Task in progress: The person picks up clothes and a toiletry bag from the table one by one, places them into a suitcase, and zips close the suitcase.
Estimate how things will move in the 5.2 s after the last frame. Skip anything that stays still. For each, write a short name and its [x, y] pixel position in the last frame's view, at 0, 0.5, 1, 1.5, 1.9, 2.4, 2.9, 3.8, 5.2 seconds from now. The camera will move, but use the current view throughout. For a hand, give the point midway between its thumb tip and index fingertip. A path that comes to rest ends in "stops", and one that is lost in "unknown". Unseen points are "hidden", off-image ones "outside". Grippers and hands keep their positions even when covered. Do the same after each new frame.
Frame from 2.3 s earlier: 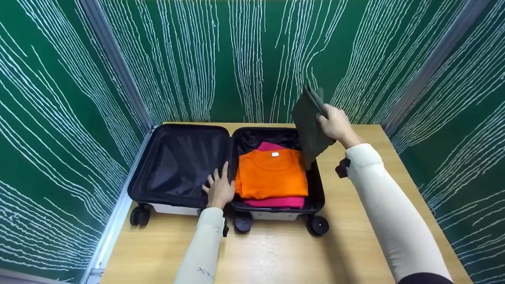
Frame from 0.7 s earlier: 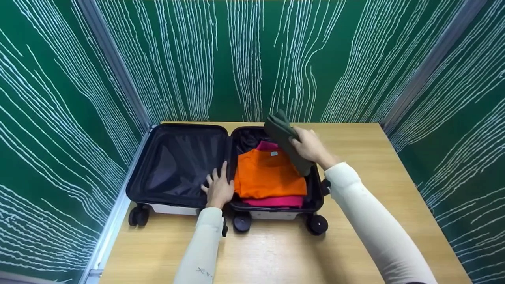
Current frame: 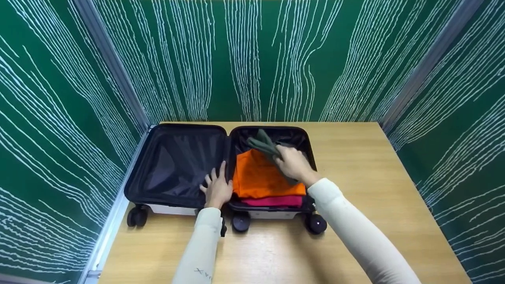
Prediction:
dark green folded shirt: [271, 153] [276, 158] [275, 162] [275, 163] [275, 164] [275, 165] [274, 167] [273, 169] [271, 173]
right hand: [286, 156] [280, 168] [278, 175] [277, 177] [278, 179] [277, 184] [272, 186] [273, 192] [288, 185]

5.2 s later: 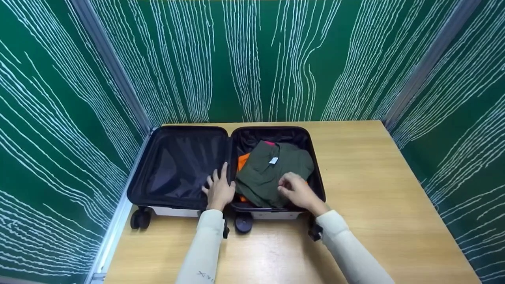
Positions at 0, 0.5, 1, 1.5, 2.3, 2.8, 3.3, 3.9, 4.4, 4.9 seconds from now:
white wheeled suitcase: [232, 171] [232, 171] [232, 171] [232, 171] [232, 171] [231, 171] [232, 171] [232, 169] [233, 163] [239, 161]
right hand: [290, 185] [324, 176] [325, 176] [325, 176] [325, 176] [326, 175] [325, 180] stops

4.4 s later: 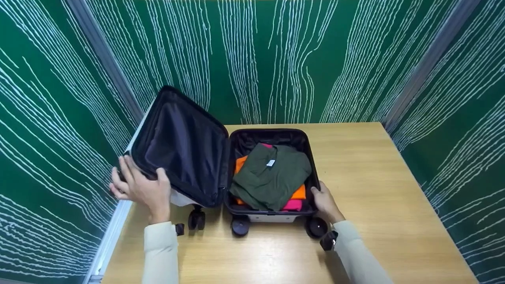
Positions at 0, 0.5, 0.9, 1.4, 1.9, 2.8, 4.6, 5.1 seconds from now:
white wheeled suitcase: [230, 166] [235, 164] [239, 163] [252, 159] [255, 158] [253, 160] [270, 169] [270, 169]
left hand: [151, 160] [189, 147] [215, 145] [260, 150] [283, 154] [274, 151] [334, 208] [324, 227]

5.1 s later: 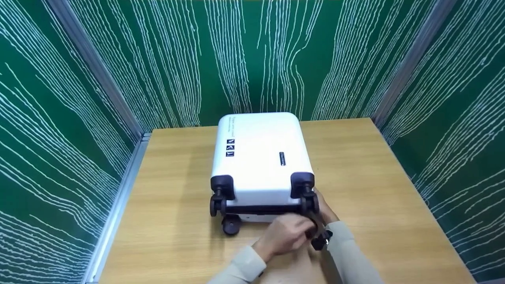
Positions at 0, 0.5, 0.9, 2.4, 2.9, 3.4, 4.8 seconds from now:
left hand: [318, 222] [228, 165] [230, 171] [223, 184] [223, 189] [219, 188] [219, 203]

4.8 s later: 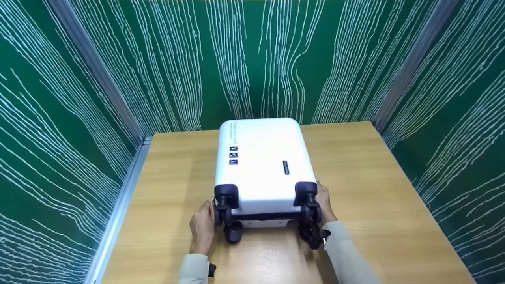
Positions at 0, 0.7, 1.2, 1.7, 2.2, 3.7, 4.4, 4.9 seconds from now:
left hand: [220, 207] [227, 199] [228, 196] [227, 192] [226, 194] [221, 192] [228, 211] [250, 211]
right hand: [323, 184] [326, 188] [321, 172] [266, 180] [259, 177] [260, 177] [258, 173] [258, 172]

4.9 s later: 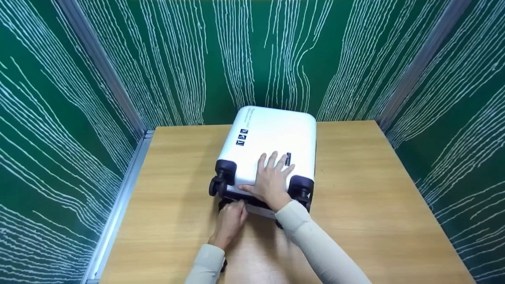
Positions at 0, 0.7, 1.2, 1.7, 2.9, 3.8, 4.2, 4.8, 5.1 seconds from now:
white wheeled suitcase: [269, 161] [269, 161] [267, 158] [267, 156] [283, 161] [280, 160] [281, 161] [280, 159] [277, 162]
left hand: [253, 208] [251, 206] [245, 200] [240, 192] [243, 183] [248, 200] [249, 200] [240, 196] [228, 185]
right hand: [262, 169] [325, 172] [318, 181] [315, 194] [292, 209] [289, 201] unknown

